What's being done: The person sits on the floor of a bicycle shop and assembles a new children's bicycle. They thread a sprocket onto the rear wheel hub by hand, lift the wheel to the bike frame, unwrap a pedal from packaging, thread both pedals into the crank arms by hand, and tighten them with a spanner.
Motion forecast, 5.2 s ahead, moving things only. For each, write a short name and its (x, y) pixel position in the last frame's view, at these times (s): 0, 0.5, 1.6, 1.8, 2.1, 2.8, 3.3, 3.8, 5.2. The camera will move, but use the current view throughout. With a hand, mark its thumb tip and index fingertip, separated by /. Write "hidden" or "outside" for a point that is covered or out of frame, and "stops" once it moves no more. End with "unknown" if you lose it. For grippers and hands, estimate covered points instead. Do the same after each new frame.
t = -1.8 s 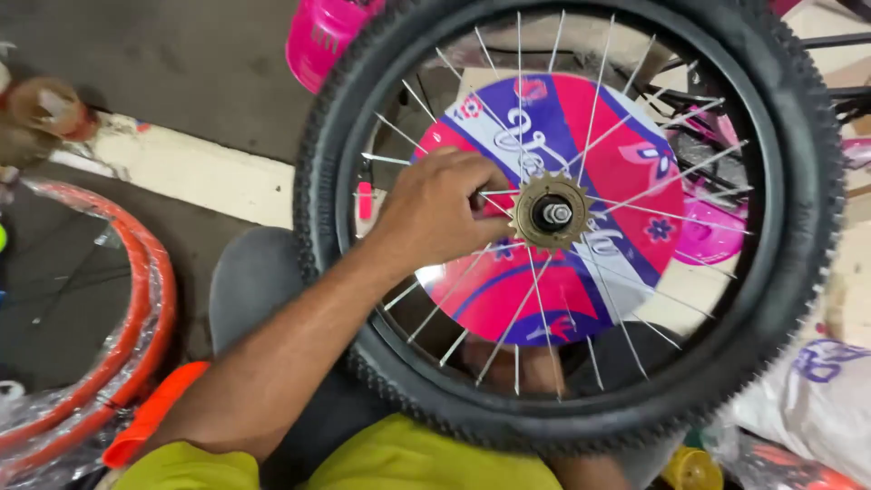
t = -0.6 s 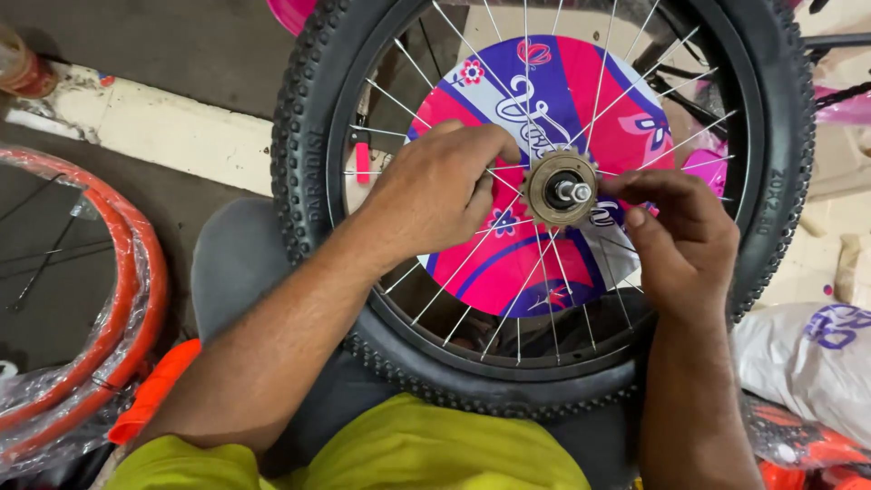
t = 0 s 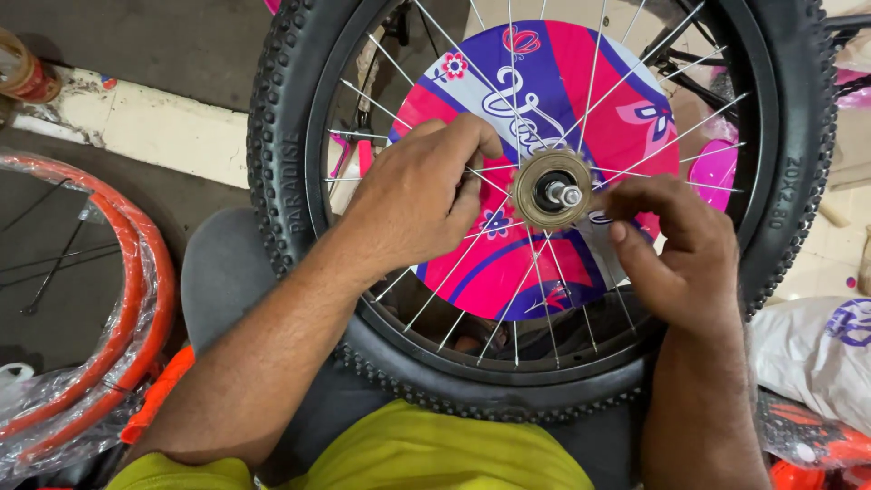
right hand: (616, 225)/(613, 190) (600, 232)/(617, 161) (620, 235)/(632, 193) (607, 239)/(643, 152) (611, 242)/(611, 199) (613, 246)/(612, 196) (606, 243)/(647, 150) (612, 256)/(614, 213) (617, 245)/(646, 164)

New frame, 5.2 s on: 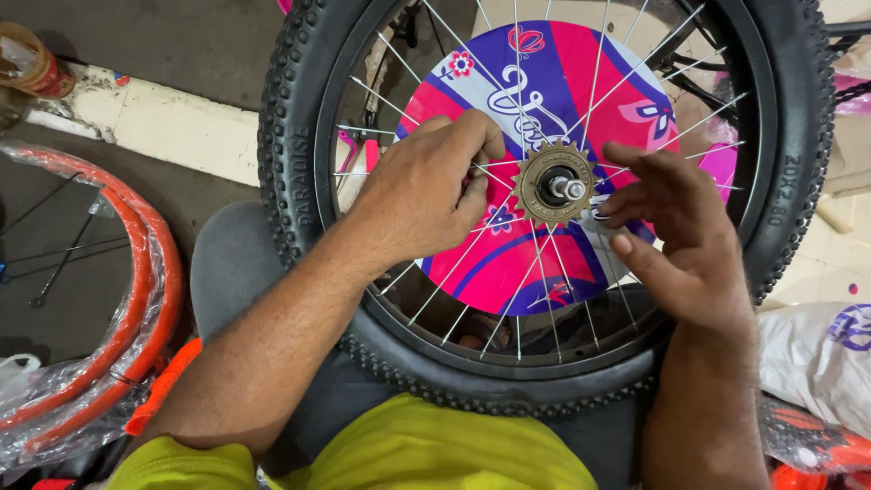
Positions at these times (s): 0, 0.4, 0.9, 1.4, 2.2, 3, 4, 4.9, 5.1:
bicycle wheel with pink and purple disc: (543, 171) (542, 171) (538, 171) (536, 174) (535, 175) (524, 174) (523, 172) (525, 174) (534, 172)
bronze freewheel sprocket: (555, 184) (554, 183) (553, 182) (553, 188) (549, 187) (538, 182) (535, 179) (538, 183) (555, 187)
right hand: (620, 238)/(649, 158) (619, 237)/(632, 195) (620, 237)/(618, 224) (566, 234)/(571, 129) (555, 240)/(548, 147) (580, 213)/(514, 181) (577, 223)/(516, 179) (538, 236)/(519, 159) (557, 250)/(550, 145)

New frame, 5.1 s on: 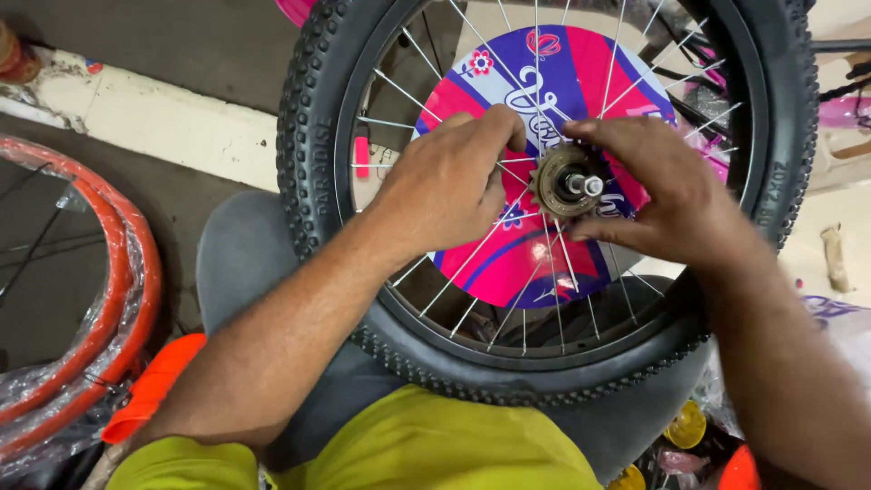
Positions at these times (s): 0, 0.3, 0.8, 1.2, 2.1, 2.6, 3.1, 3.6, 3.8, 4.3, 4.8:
left hand: (490, 182)/(510, 141) (493, 181)/(510, 142) (519, 208)/(518, 148) (527, 214)/(513, 151) (520, 197)/(497, 171) (519, 181)/(495, 155) (516, 198)/(498, 162) (518, 195)/(506, 159) stops
right hand: (567, 243)/(565, 142) (578, 232)/(571, 128) (591, 227)/(579, 155) (579, 223)/(608, 150) (558, 225)/(600, 166) (566, 227)/(599, 172) (601, 208)/(608, 171) (596, 213)/(604, 174) (588, 229)/(605, 177) (573, 227)/(601, 177) (565, 226)/(602, 179)

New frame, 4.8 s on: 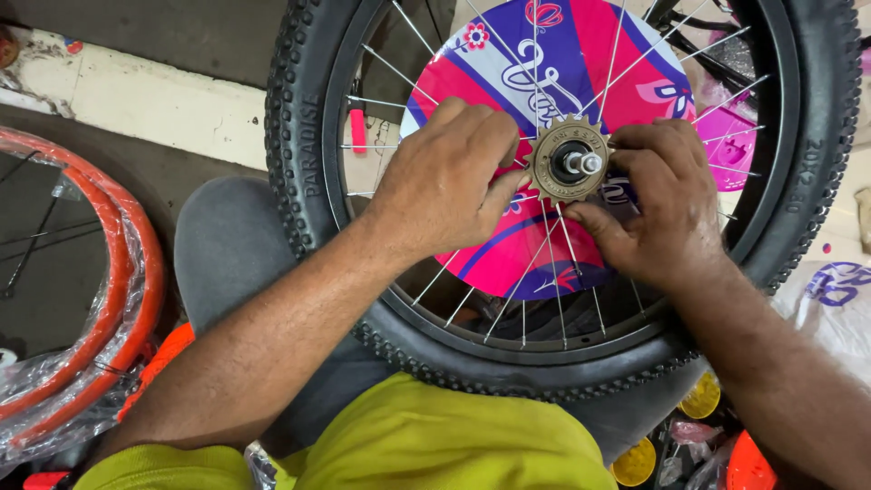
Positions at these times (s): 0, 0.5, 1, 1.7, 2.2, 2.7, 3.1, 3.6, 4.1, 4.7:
bicycle wheel with pink and purple disc: (555, 150) (562, 148) (555, 149) (555, 149) (553, 151) (577, 131) (607, 73) (525, 38) outside outside
bronze freewheel sprocket: (570, 161) (571, 155) (565, 153) (565, 153) (560, 156) (533, 170) (531, 142) (499, 99) (512, 71) (516, 72)
left hand: (520, 182)/(504, 145) (505, 176)/(507, 140) (487, 168)/(514, 129) (488, 170)/(531, 113) (499, 171)/(528, 102) (494, 187)/(504, 132) (468, 206)/(476, 148) (462, 233)/(460, 185) (471, 214)/(464, 184) (503, 356)/(490, 337)
right hand: (570, 211)/(613, 161) (640, 173)/(649, 140) (665, 160)/(679, 126) (664, 156)/(669, 133) (775, 152)/(788, 132) outside (748, 114)/outside outside outside (517, 361)/(508, 343)

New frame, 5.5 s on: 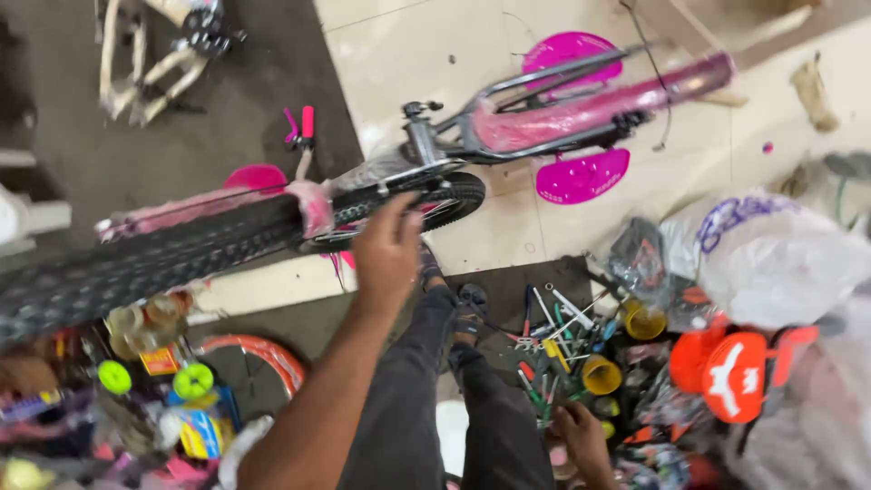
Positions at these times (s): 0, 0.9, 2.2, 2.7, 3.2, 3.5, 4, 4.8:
black crank arm: (425, 108) (366, 102) (384, 88) (377, 84) (370, 100) (370, 100) (386, 133) hidden
left hand: (420, 215)/(414, 198) (491, 223)/(475, 215) (401, 104)/(375, 78) (382, 101)/(373, 98) (474, 302)/(463, 289) (446, 367)/(428, 352) (447, 400)/(434, 390) (466, 400)/(460, 391)
right hand: (559, 412)/(560, 407) (385, 124)/(367, 83) (386, 63)/(388, 59) (398, 79)/(391, 75) (506, 242)/(493, 222) (467, 180)/(470, 168) (430, 160)/(418, 193) (462, 292)/(473, 299)

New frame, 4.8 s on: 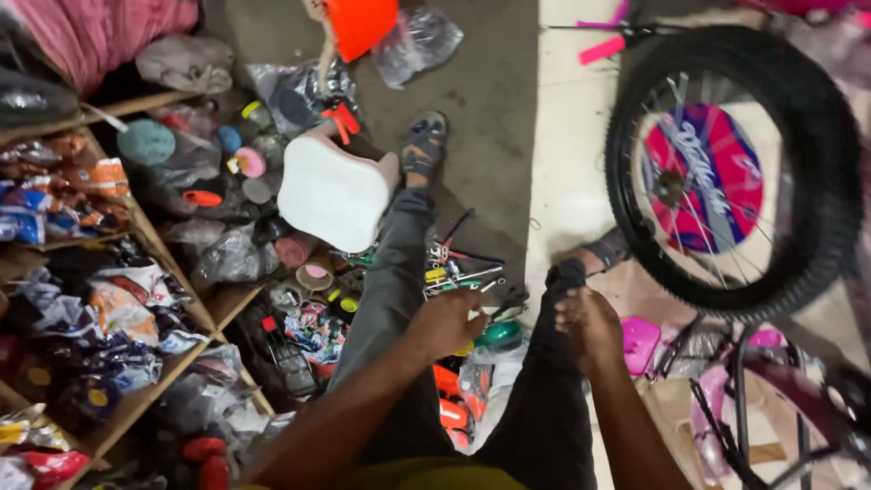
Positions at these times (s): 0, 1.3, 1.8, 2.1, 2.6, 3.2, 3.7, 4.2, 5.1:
clear plastic pedal bag: (421, 41) (453, 34) (569, 241) outside outside outside outside outside outside
black plastic pedal: hidden (463, 45) (556, 249) (832, 405) outside outside outside outside outside
left hand: (488, 318)/(488, 299) (442, 273)/(443, 268) (524, 213)/(548, 198) (847, 436)/(834, 323) outside outside outside outside outside
right hand: (591, 288)/(576, 293) (480, 62)/(487, 49) (602, 300)/(609, 278) (805, 457)/outside outside outside outside outside outside

